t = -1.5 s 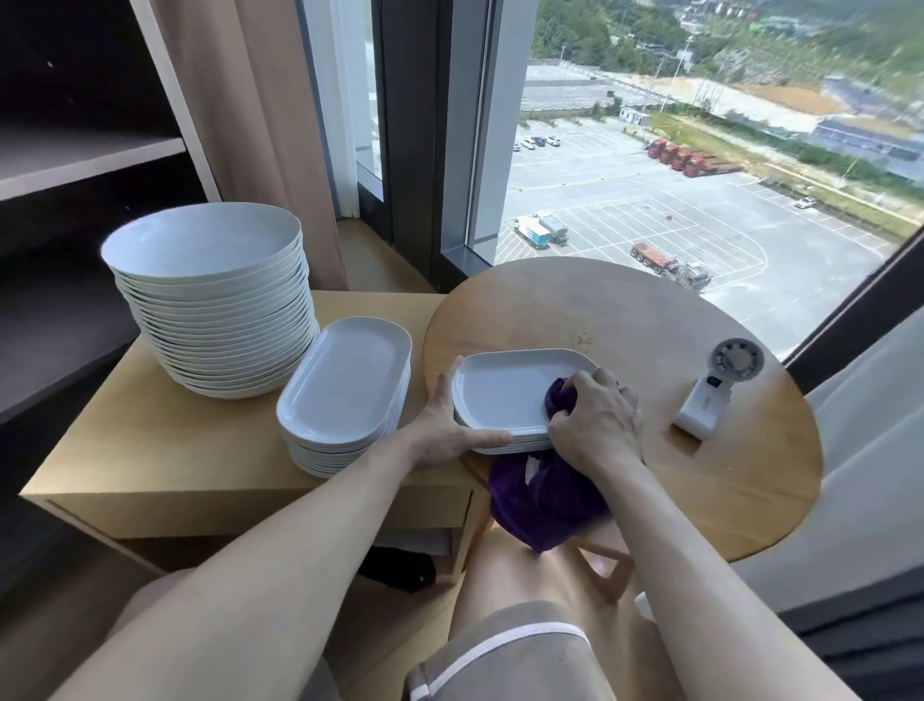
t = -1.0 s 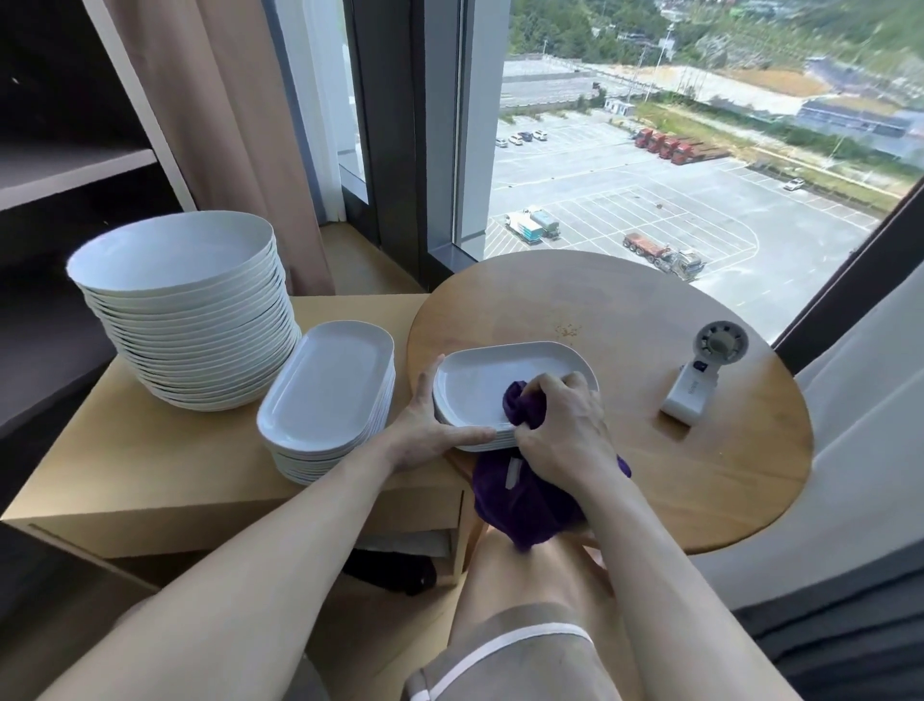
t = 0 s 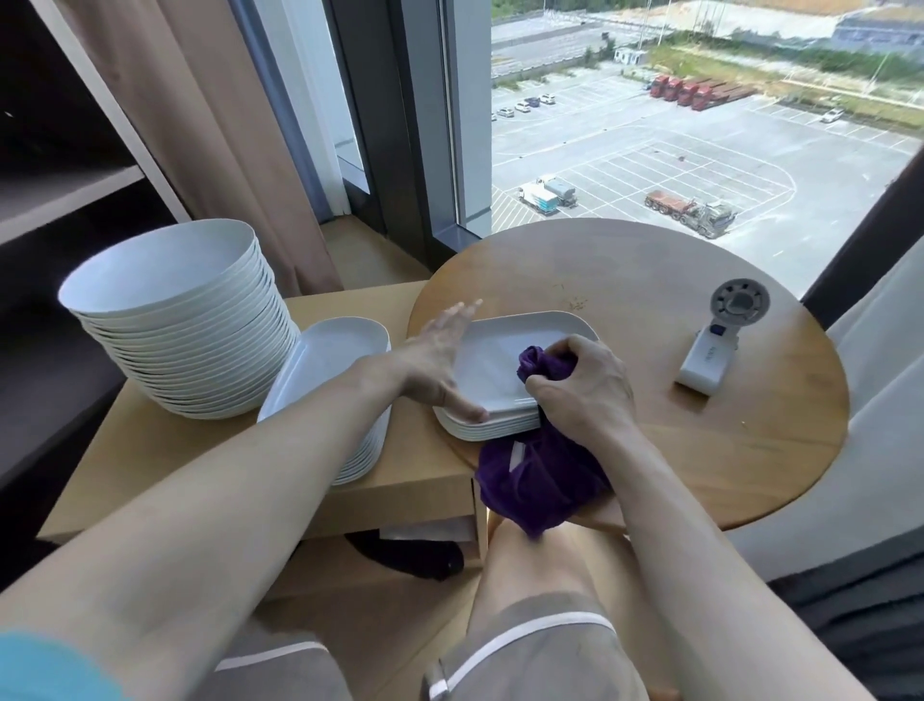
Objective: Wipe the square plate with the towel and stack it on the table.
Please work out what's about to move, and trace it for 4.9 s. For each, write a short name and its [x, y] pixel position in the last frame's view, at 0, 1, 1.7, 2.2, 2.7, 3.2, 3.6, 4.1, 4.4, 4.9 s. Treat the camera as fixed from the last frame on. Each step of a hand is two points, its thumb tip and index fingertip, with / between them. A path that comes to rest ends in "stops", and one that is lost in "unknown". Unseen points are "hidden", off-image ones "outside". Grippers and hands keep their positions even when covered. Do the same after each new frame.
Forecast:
white rounded rectangular plate: [517, 360] [346, 368] [330, 375] [318, 378] stops
white rounded rectangular plate: hidden [496, 378] [496, 378] [512, 373] [506, 374] [527, 364] [515, 365] [509, 370] [505, 373] [526, 369]
left hand: [484, 419]/[478, 301] [367, 428]/[308, 358] [374, 410]/[282, 368] [507, 427]/[455, 327] [491, 429]/[456, 340] [492, 428]/[459, 342] [495, 427]/[448, 337] [491, 429]/[447, 341] [492, 426]/[447, 338] [487, 434]/[447, 339]
right hand: [533, 375]/[542, 356] [506, 387]/[509, 366] [525, 379]/[520, 355] [542, 390]/[558, 342] [531, 372]/[505, 336] [481, 390]/[437, 378] [521, 412]/[486, 409] [533, 350]/[544, 350] [489, 333]/[493, 338] [467, 393]/[437, 375]

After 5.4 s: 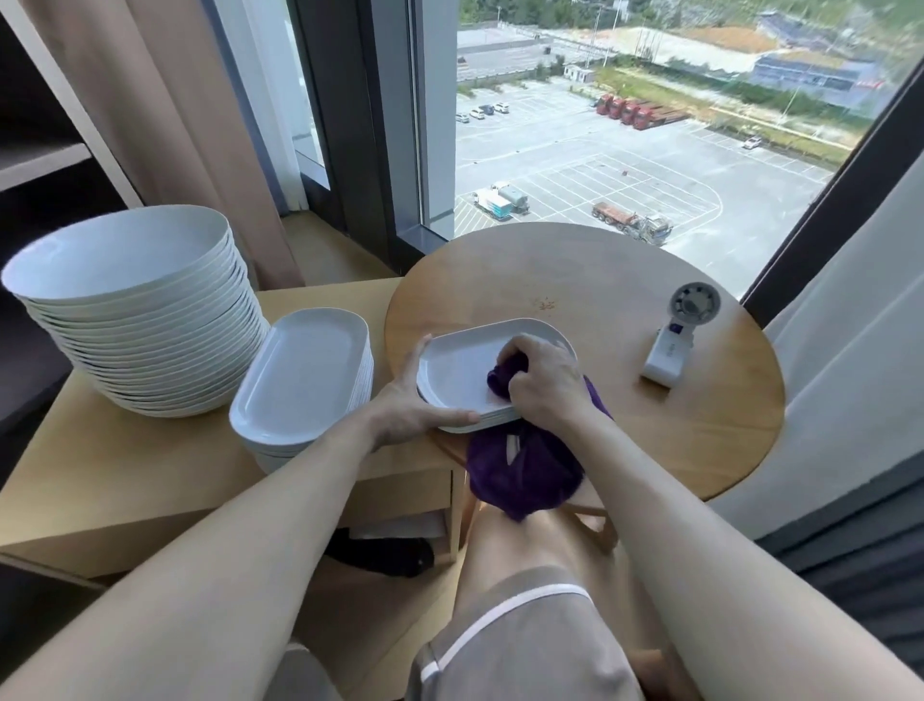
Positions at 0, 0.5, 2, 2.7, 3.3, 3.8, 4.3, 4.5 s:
white rounded rectangular plate: [488, 367] [482, 368] [492, 364] [487, 367] [493, 350] [418, 342] [310, 366] [302, 374]
left hand: [480, 421]/[432, 334] [478, 419]/[431, 336] [480, 419]/[434, 337] [476, 418]/[432, 336] [470, 408]/[457, 298] [424, 397]/[376, 326] [347, 411]/[252, 389] [347, 406]/[248, 397]
right hand: [525, 379]/[498, 366] [500, 345]/[503, 330] [510, 398]/[496, 369] [526, 376]/[525, 342] [525, 375]/[529, 336] [500, 382]/[495, 337] [494, 391]/[483, 346] [493, 392]/[481, 347]

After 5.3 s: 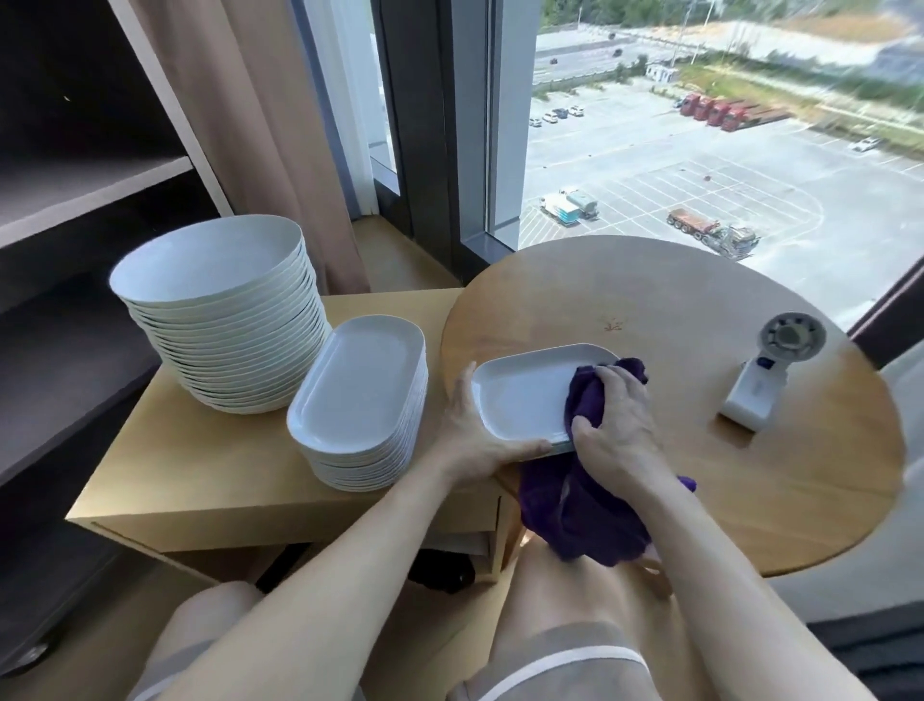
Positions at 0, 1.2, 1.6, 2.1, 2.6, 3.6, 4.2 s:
purple towel: [577, 499] [564, 499] [598, 492] [579, 488] [569, 499] [587, 496] [597, 504]
left hand: [551, 450]/[474, 362] [527, 450]/[477, 357] [521, 448]/[478, 362] [524, 450]/[477, 361] [509, 452]/[475, 363] [519, 448]/[481, 360] [518, 452]/[483, 363]
right hand: [582, 418]/[598, 368] [538, 438]/[497, 420] [618, 393]/[592, 384] [541, 390]/[519, 361] [512, 421]/[487, 410] [543, 386]/[542, 364] [594, 415]/[571, 408]

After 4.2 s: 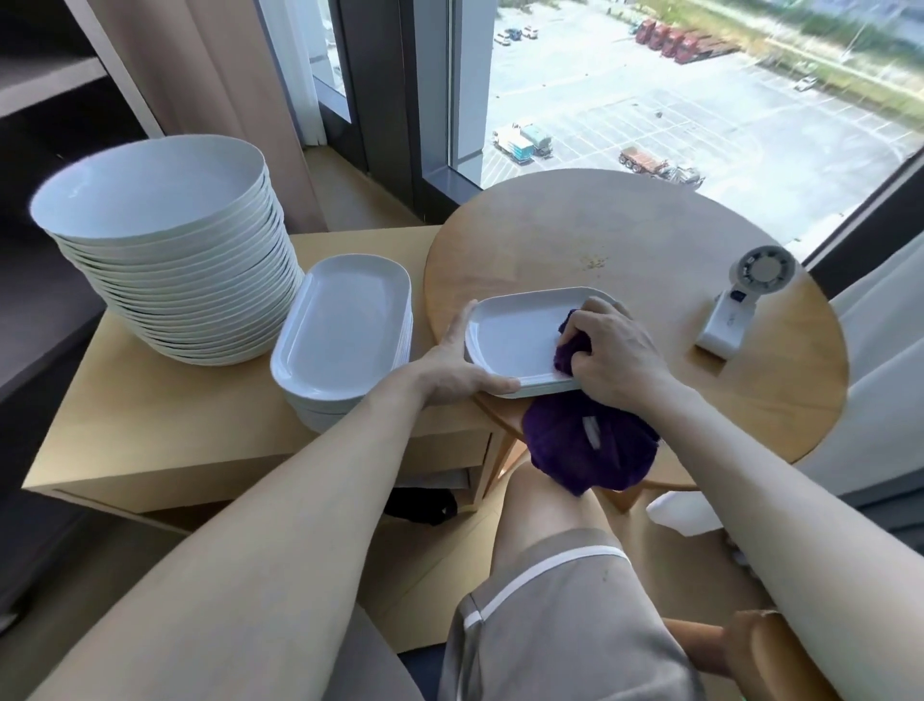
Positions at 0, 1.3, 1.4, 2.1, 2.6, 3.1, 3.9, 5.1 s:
white rounded rectangular plate: [543, 335] [534, 333] [535, 333] [475, 275] [361, 299] [345, 318] stops
left hand: [513, 389]/[471, 303] [518, 390]/[506, 277] [519, 390]/[496, 282] [466, 347]/[414, 239] [408, 342]/[295, 315] [401, 354]/[285, 348] [534, 388]/[477, 297] [530, 390]/[485, 301]
right hand: [584, 351]/[562, 345] [570, 340]/[560, 325] [574, 341]/[562, 324] [572, 309]/[567, 290] [552, 327]/[541, 307] [564, 324]/[554, 300] [569, 333]/[578, 305] [611, 345]/[585, 319]

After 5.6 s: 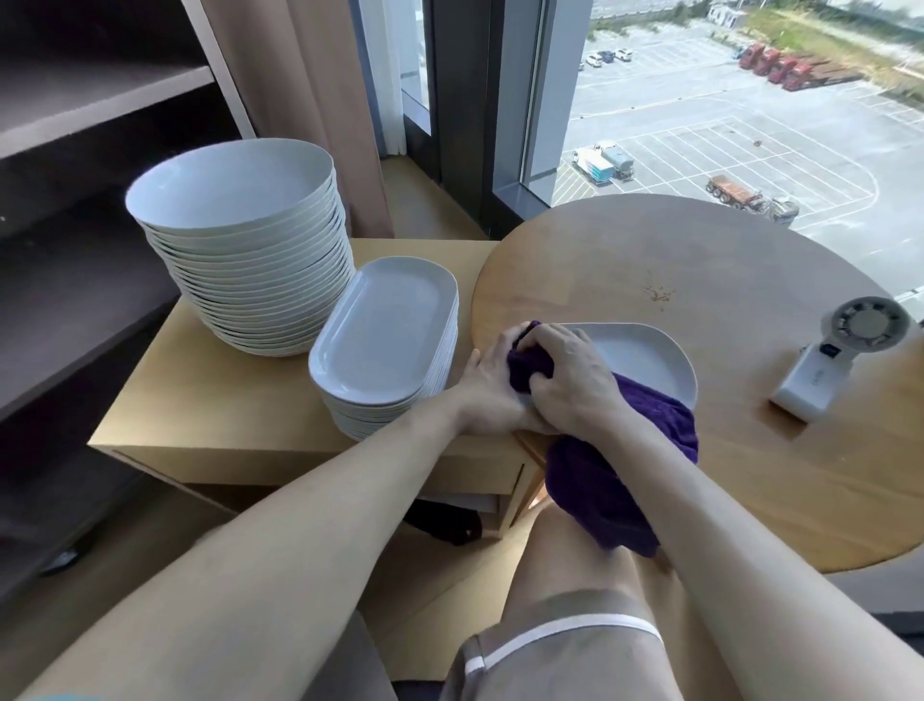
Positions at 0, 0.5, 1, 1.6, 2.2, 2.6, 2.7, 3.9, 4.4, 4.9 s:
purple towel: [606, 477] [614, 483] [623, 478] [609, 484] [634, 490] [632, 492] [634, 489] [636, 489] [634, 494] [630, 495]
white rounded rectangular plate: [618, 369] [603, 368] [584, 370] [608, 370] [591, 373] [593, 374] [592, 371] [577, 346] [501, 317] [384, 319]
left hand: [565, 423]/[530, 325] [570, 426]/[532, 322] [567, 422]/[529, 321] [556, 420]/[527, 322] [566, 423]/[530, 323] [565, 431]/[530, 333] [564, 426]/[531, 328] [560, 401]/[529, 301] [508, 387]/[437, 284] [427, 359]/[322, 343]
right hand: [541, 376]/[520, 353] [595, 402]/[570, 387] [610, 351]/[607, 340] [555, 394]/[530, 385] [652, 399]/[636, 385] [661, 388]/[639, 375] [664, 391]/[643, 376] [668, 381]/[646, 360] [638, 379]/[616, 357] [612, 389]/[584, 368]

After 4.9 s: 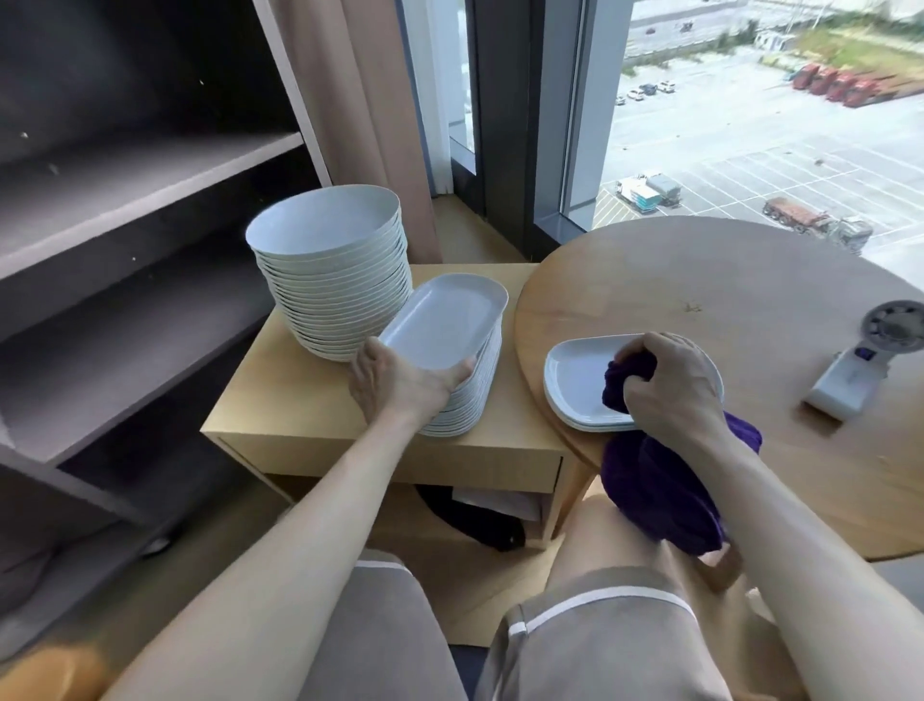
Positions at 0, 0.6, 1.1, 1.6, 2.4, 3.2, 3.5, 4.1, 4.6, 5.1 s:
left hand: [476, 359]/[389, 347] [545, 359]/[469, 308] [618, 427]/[565, 341] [616, 426]/[570, 340] [607, 429]/[570, 335] [606, 430]/[577, 338] [597, 428]/[570, 336] [605, 428]/[568, 336] [608, 433]/[572, 335] [614, 424]/[575, 337]
right hand: [643, 384]/[615, 366] [646, 386]/[675, 340] [699, 369]/[717, 336] [636, 353]/[636, 336] [628, 407]/[613, 405] [574, 352]/[569, 364] [571, 380]/[568, 397] [669, 369]/[659, 372] [603, 376]/[609, 357] [640, 400]/[640, 377]

